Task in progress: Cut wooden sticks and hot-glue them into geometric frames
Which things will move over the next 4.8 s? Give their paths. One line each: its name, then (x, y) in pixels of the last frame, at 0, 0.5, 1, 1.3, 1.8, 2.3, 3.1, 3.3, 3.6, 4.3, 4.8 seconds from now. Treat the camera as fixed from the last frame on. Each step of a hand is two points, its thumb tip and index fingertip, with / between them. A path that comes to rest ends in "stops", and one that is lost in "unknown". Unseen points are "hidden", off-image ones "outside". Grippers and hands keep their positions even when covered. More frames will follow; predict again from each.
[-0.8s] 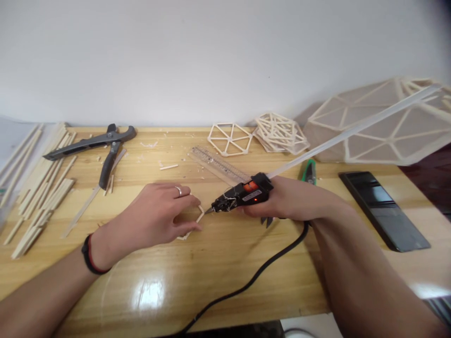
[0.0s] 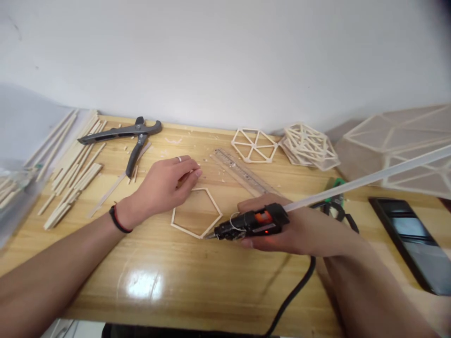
black and orange hot glue gun: (252, 217) (239, 230) (217, 244) (219, 245) (219, 244) (222, 240) (239, 226) (260, 211) (251, 219) stops

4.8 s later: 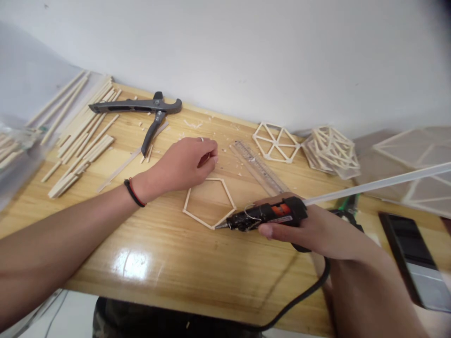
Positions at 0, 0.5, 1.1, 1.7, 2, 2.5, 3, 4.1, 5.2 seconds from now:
right hand: (251, 230)/(248, 227) (247, 233)/(250, 232) (249, 230)/(264, 233) (247, 237)/(263, 238) (245, 240)/(256, 237) (250, 235)/(261, 236) (245, 238)/(257, 236) (247, 234)/(258, 235) (247, 234)/(252, 229)

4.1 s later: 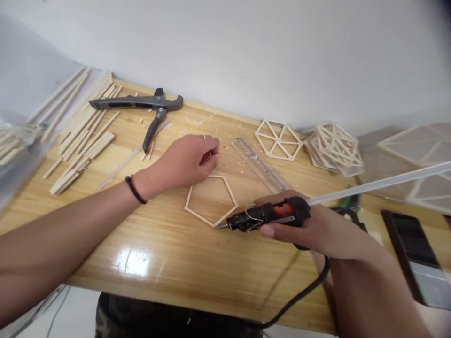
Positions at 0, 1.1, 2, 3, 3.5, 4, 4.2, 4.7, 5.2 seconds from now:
black and orange hot glue gun: (271, 214) (269, 211) (276, 208) (272, 212) (282, 206) (271, 213) (269, 215) (271, 221) (334, 204)
right hand: (249, 230)/(260, 232) (249, 231)/(254, 226) (256, 223)/(256, 223) (250, 233)/(264, 231) (255, 224)/(268, 223) (255, 234)/(254, 225) (252, 235)/(250, 227) (256, 245)/(262, 237) (359, 215)/(322, 226)

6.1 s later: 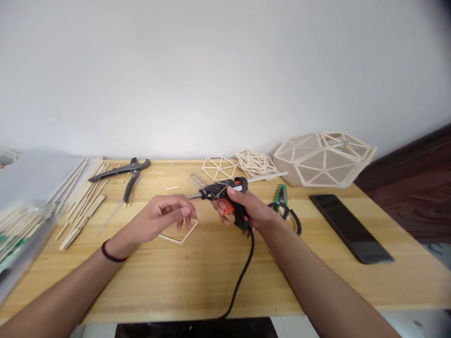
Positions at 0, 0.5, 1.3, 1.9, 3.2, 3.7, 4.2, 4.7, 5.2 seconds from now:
black and orange hot glue gun: (227, 194) (227, 185) (223, 184) (213, 195) (217, 189) stops
left hand: (191, 210)/(196, 219) (172, 189)/(175, 195) (184, 199)/(188, 206) (201, 220)/(189, 237) (171, 186)/(170, 199) (170, 185)/(167, 194) (161, 178)/(161, 190) (172, 185)/(168, 195) (174, 188)/(180, 182)
right hand: (227, 189)/(224, 209) (221, 178)/(220, 197) (203, 193)/(211, 194) (189, 217)/(194, 216) (198, 202)/(206, 198) (201, 197)/(208, 194) (200, 197)/(208, 194) (199, 199)/(207, 195) (198, 200)/(207, 196)

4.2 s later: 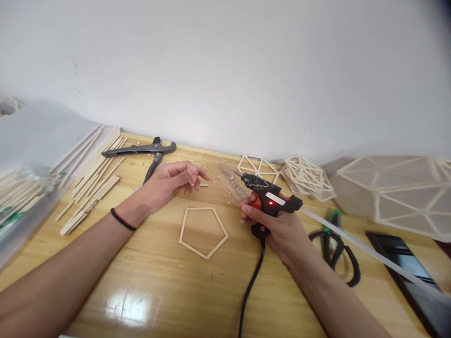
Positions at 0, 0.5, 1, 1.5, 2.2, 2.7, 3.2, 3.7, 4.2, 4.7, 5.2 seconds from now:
black and orange hot glue gun: (268, 195) (266, 196) (265, 197) (268, 198) (272, 198) (262, 202) (261, 203) (267, 203) (263, 203) (258, 206) (266, 206)
left hand: (201, 171)/(193, 186) (209, 182)/(198, 192) (212, 187)/(217, 179) (219, 210)/(220, 206) (199, 170)/(193, 179) (223, 205)/(218, 206) (224, 207)/(217, 210) (209, 193)/(211, 201) (211, 189)/(217, 185) (224, 213)/(227, 219) (217, 200)/(217, 207)
right hand: (242, 204)/(248, 201) (240, 207)/(246, 202) (238, 207)/(245, 203) (238, 206)/(245, 203) (244, 208)/(251, 205) (232, 212)/(242, 208) (233, 212)/(240, 210) (236, 213)/(245, 209) (235, 212)/(242, 210) (230, 215)/(235, 215) (237, 215)/(245, 214)

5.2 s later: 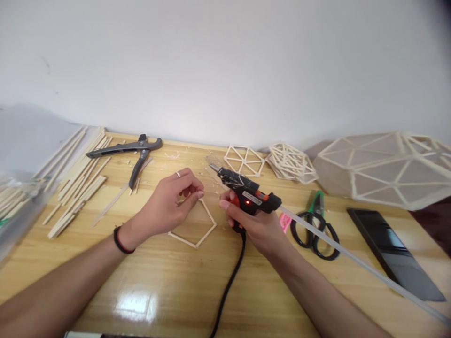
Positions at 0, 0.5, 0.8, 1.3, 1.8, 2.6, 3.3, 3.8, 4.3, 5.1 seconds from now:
black and orange hot glue gun: (246, 192) (245, 190) (240, 193) (240, 195) (242, 194) (243, 193) (240, 194) (243, 196) (242, 194) (256, 188)
left hand: (201, 191)/(201, 198) (202, 187)/(201, 192) (210, 202)/(216, 209) (208, 204)/(210, 210) (199, 201)/(203, 204) (208, 202)/(213, 206) (208, 206)/(211, 213) (201, 202)/(205, 207) (198, 199)/(199, 206) (182, 166)/(177, 178)
right hand: (218, 203)/(229, 202) (217, 203)/(228, 199) (214, 203)/(221, 204) (213, 205)/(220, 206) (217, 206)/(222, 206) (217, 203)/(221, 202) (214, 205)/(221, 204) (216, 206)/(225, 206) (215, 205)/(224, 205) (228, 192)/(237, 196)

